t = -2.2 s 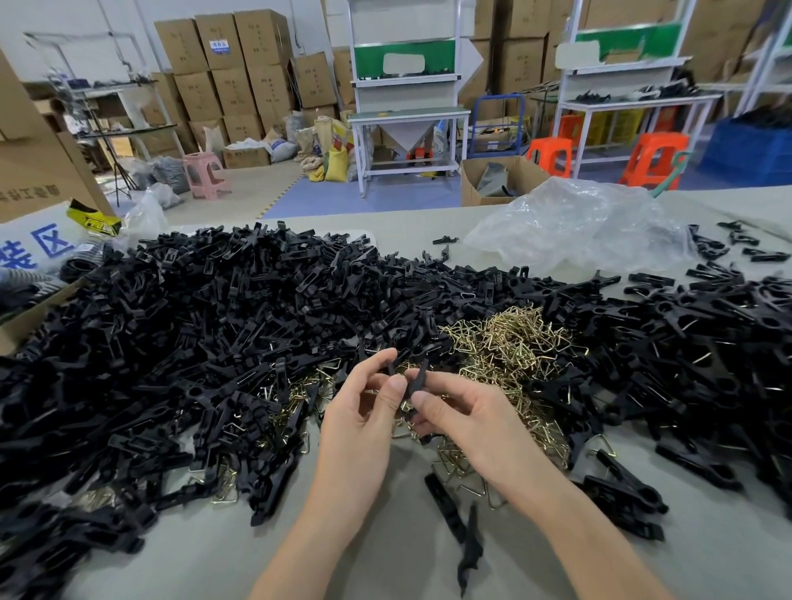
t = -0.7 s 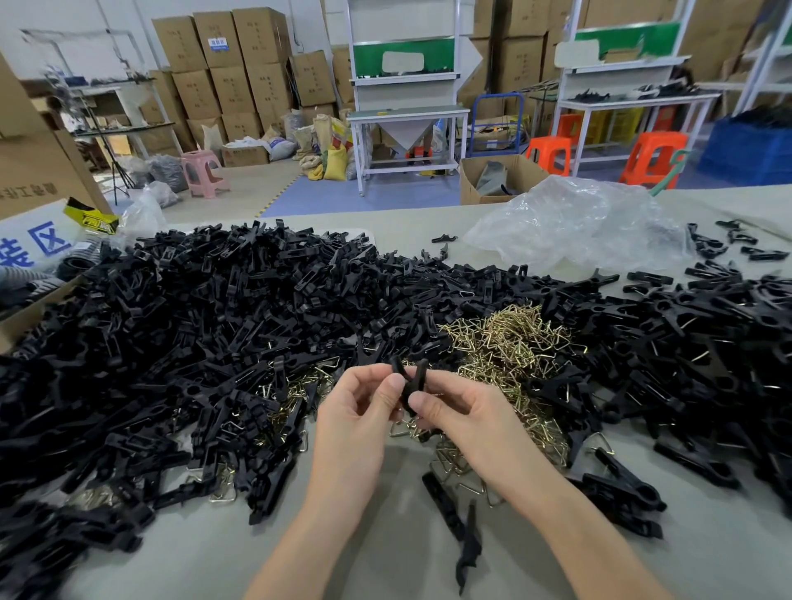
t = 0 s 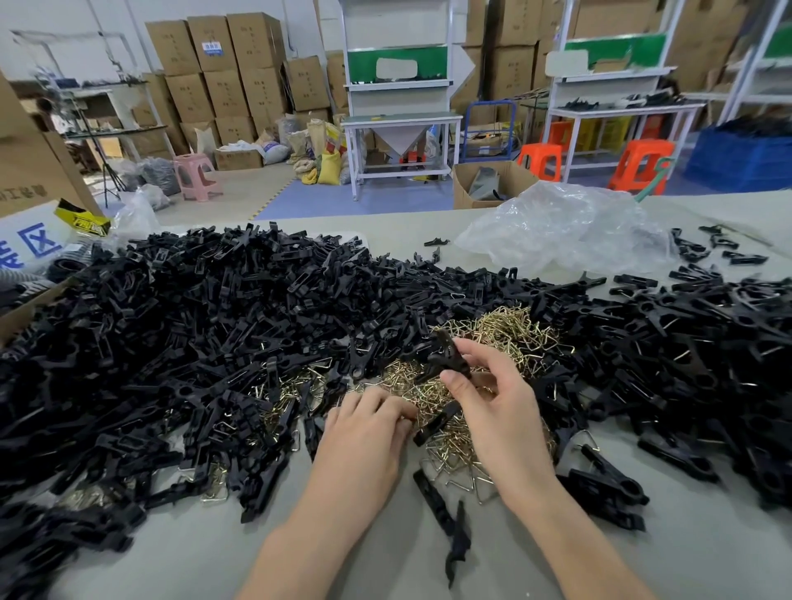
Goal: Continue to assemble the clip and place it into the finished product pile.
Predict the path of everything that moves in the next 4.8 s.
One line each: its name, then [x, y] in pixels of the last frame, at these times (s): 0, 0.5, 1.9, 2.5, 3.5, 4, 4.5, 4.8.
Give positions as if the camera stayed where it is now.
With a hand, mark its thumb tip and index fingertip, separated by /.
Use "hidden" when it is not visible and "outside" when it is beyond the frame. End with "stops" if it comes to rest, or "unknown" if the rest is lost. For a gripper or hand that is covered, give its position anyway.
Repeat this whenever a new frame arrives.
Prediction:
black plastic spring clip: [448, 356] [448, 366] [421, 392] [423, 394] [424, 407] [425, 411] [425, 417] [413, 402]
left hand: [409, 410]/[416, 395] [396, 408]/[391, 409] [403, 387]/[401, 380] [408, 387]/[433, 381] [404, 399]/[425, 387] [406, 402]/[424, 393] [411, 404]/[422, 396] [402, 388]/[423, 382]
right hand: [443, 371]/[450, 341] [442, 379]/[449, 347] [433, 402]/[417, 376] [435, 406]/[423, 379] [436, 411]/[438, 370] [435, 410]/[431, 368] [439, 412]/[432, 373] [428, 409]/[424, 360]

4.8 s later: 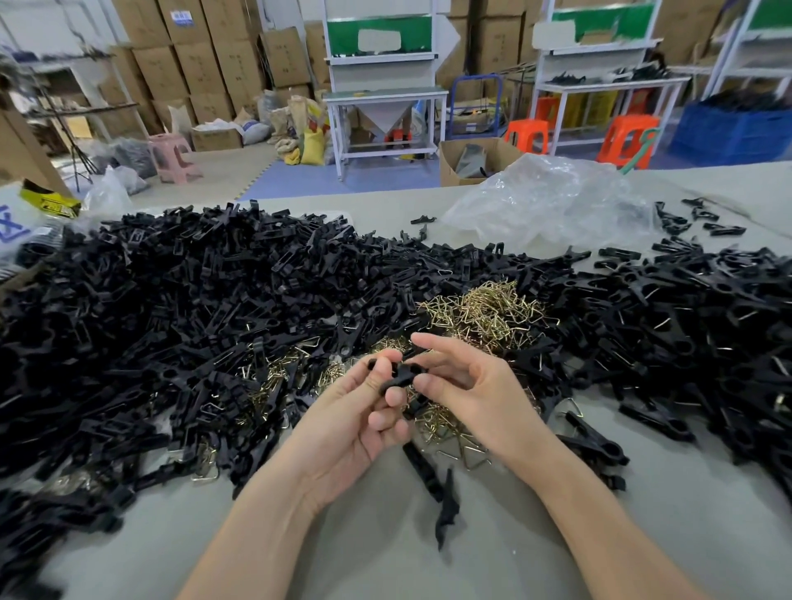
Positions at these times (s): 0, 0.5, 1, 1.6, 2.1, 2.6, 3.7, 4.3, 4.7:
black plastic spring clip: [400, 375] [602, 241] hidden hidden hidden hidden hidden hidden hidden
left hand: [388, 361]/[409, 354] [376, 359]/[404, 360] [353, 364]/[345, 339] [347, 327]/[333, 313] [302, 297]/[310, 286] [330, 302]/[310, 256] [291, 307]/[306, 306] [333, 298]/[336, 299] [401, 358]/[420, 350]
right hand: [415, 381]/[410, 333] [604, 265]/[591, 251] [445, 339]/[431, 316] [442, 349]/[418, 335] [441, 348]/[419, 334] [442, 348]/[419, 332] [444, 347]/[419, 335] [442, 348]/[418, 335] [432, 340]/[407, 339]

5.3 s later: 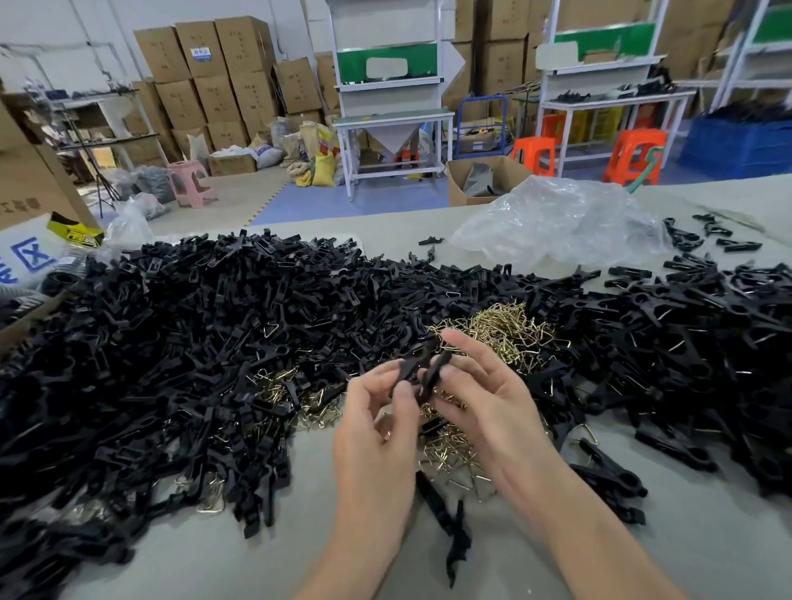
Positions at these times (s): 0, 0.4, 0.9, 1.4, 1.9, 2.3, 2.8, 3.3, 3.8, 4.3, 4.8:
black plastic spring clip: [424, 372] [464, 364] [440, 372] [422, 383] [420, 384] [421, 385] [417, 384] [443, 354] [455, 351] [456, 352] [431, 374]
left hand: [403, 383]/[405, 375] [398, 382]/[399, 377] [402, 399]/[411, 374] [407, 389]/[404, 346] [408, 387]/[407, 351] [402, 385]/[403, 353] [405, 391]/[407, 367] [397, 396]/[409, 369] [417, 412]/[416, 408] [401, 396]/[413, 386] [368, 383]/[387, 363]
right hand: [440, 371]/[438, 333] [463, 360]/[454, 341] [437, 380]/[437, 332] [429, 390]/[420, 352] [426, 389]/[420, 352] [431, 385]/[425, 348] [415, 395]/[411, 366] [440, 373]/[439, 355] [463, 368]/[456, 341] [464, 368]/[457, 340] [436, 386]/[431, 345]

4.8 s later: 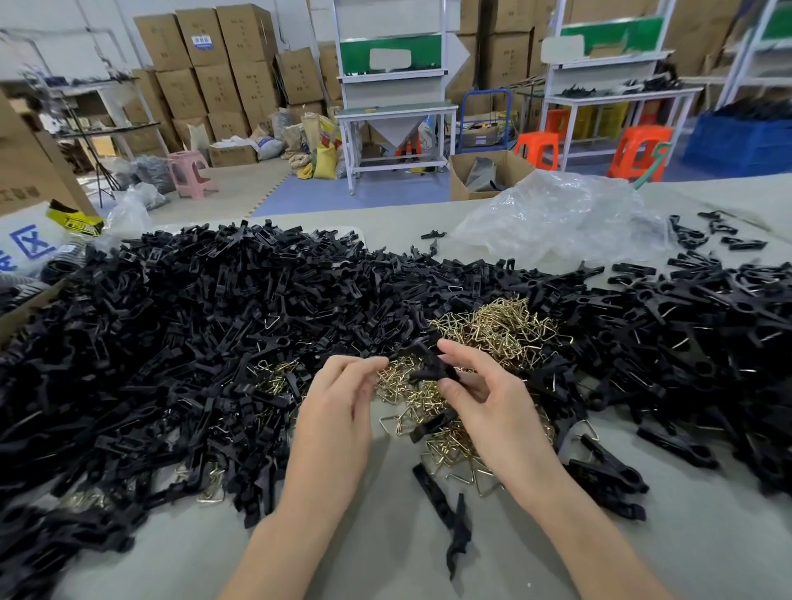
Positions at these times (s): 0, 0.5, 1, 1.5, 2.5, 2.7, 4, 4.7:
black plastic spring clip: [433, 367] [415, 381] [414, 388] [412, 390] [412, 390] [414, 392] [414, 394] hidden
left hand: [369, 376]/[388, 356] [393, 382]/[391, 361] [390, 381]/[384, 364] [390, 382]/[384, 363] [393, 385]/[391, 366] [399, 389]/[402, 368] [405, 387]/[427, 371] [370, 370]/[404, 377]
right hand: [438, 380]/[433, 339] [428, 393]/[412, 363] [425, 396]/[407, 369] [428, 399]/[409, 374] [427, 397]/[408, 372] [428, 396]/[407, 371] [423, 398]/[430, 367] [586, 256]/[560, 252]

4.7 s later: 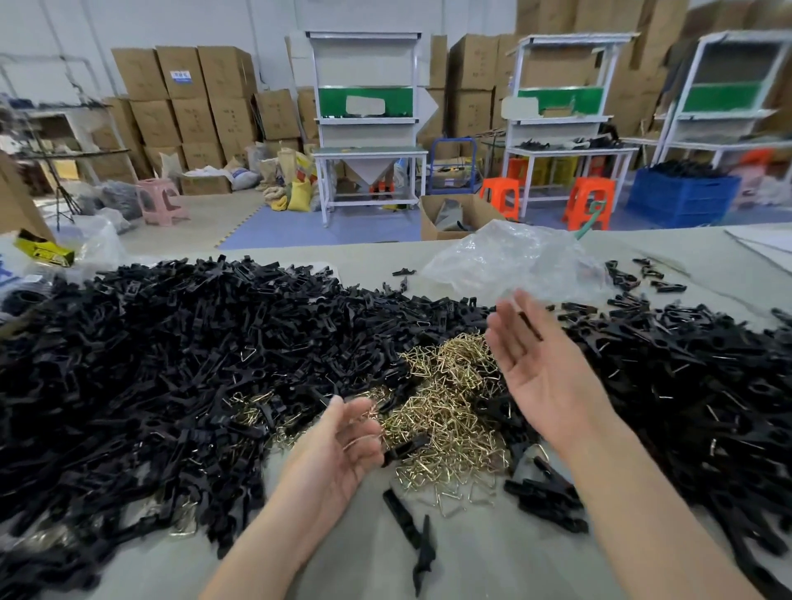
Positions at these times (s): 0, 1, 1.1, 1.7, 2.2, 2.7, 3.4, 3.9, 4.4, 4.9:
left hand: [343, 400]/[375, 406] [323, 378]/[323, 363] [329, 384]/[330, 374] [333, 383]/[333, 345] [338, 377]/[332, 361] [266, 403]/[289, 371] [236, 394]/[260, 364] [310, 401]/[319, 388] [328, 402]/[351, 406] [327, 400]/[339, 380]
right hand: [528, 300]/[508, 296] [416, 388]/[397, 379] [416, 388]/[397, 379] [417, 387]/[397, 378] [416, 388]/[397, 380] [415, 401]/[395, 388] [412, 405]/[389, 395] [411, 408]/[391, 399] [369, 417]/[359, 392] [400, 388]/[386, 390]

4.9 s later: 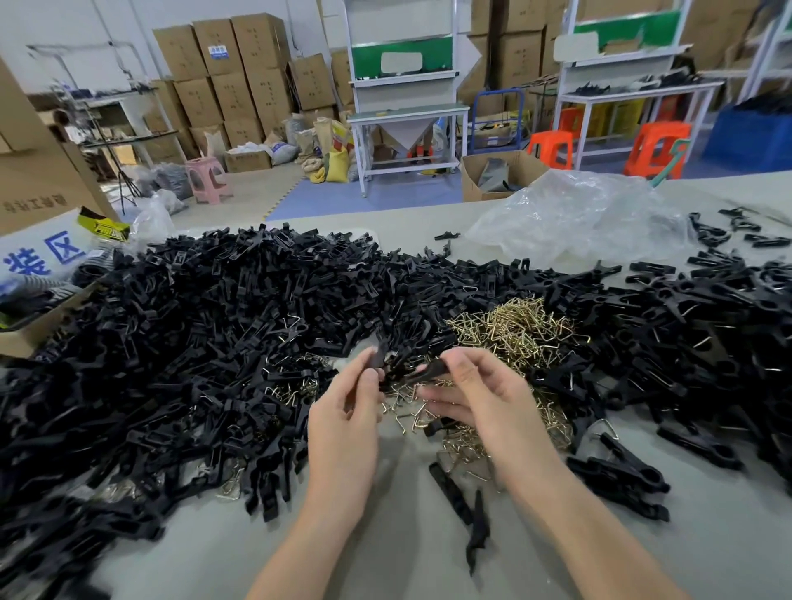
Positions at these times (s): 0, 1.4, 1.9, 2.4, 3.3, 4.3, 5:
black plastic spring clip: [379, 356] [432, 385] [433, 384] [450, 364] [456, 356] [422, 381] [415, 390]
brass wire spring: hidden hidden hidden hidden hidden [388, 389] [394, 416]
left hand: [372, 368]/[383, 347] [415, 390]/[430, 379] [418, 390]/[432, 383] [420, 409]/[423, 384] [421, 414]/[429, 400] [381, 375]/[388, 384] [402, 386]/[421, 389]
right hand: [451, 357]/[434, 358] [431, 390]/[416, 362] [430, 387]/[413, 361] [469, 358]/[457, 342] [480, 352]/[473, 334] [428, 391]/[427, 365] [422, 398]/[421, 374]

